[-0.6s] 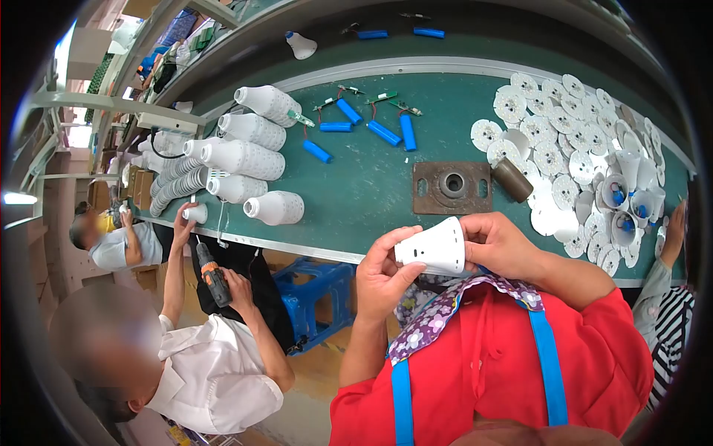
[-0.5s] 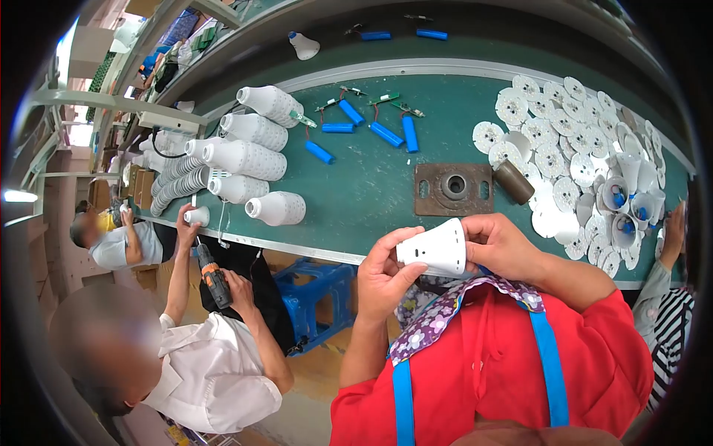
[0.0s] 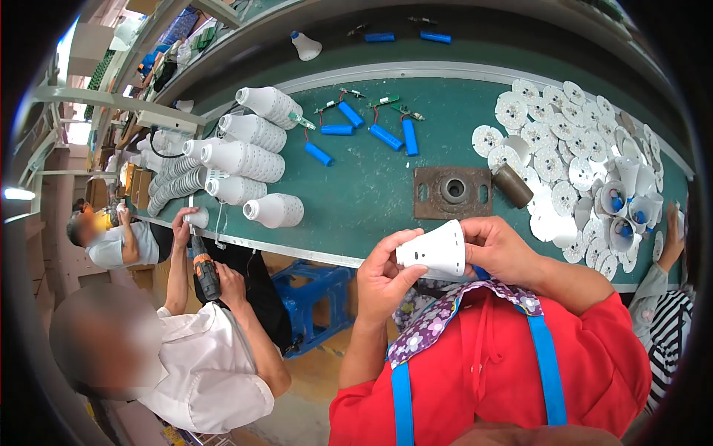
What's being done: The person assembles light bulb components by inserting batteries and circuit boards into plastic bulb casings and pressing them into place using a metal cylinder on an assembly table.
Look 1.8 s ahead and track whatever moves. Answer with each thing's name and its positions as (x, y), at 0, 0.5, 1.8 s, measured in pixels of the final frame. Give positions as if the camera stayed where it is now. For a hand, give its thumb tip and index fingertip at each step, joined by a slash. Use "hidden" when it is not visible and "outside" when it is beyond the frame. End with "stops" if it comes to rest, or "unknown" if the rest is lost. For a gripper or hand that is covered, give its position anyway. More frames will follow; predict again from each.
white plastic bulb casing: (435, 250) (430, 247) (398, 242)
blue battery with wired circuit board: (481, 272) (477, 263) (435, 228)
left hand: (424, 269)/(411, 232) (421, 267)/(407, 231) (370, 273)/(359, 239)
right hand: (452, 251)/(437, 245) (457, 252)/(442, 249) (442, 241)/(430, 262)

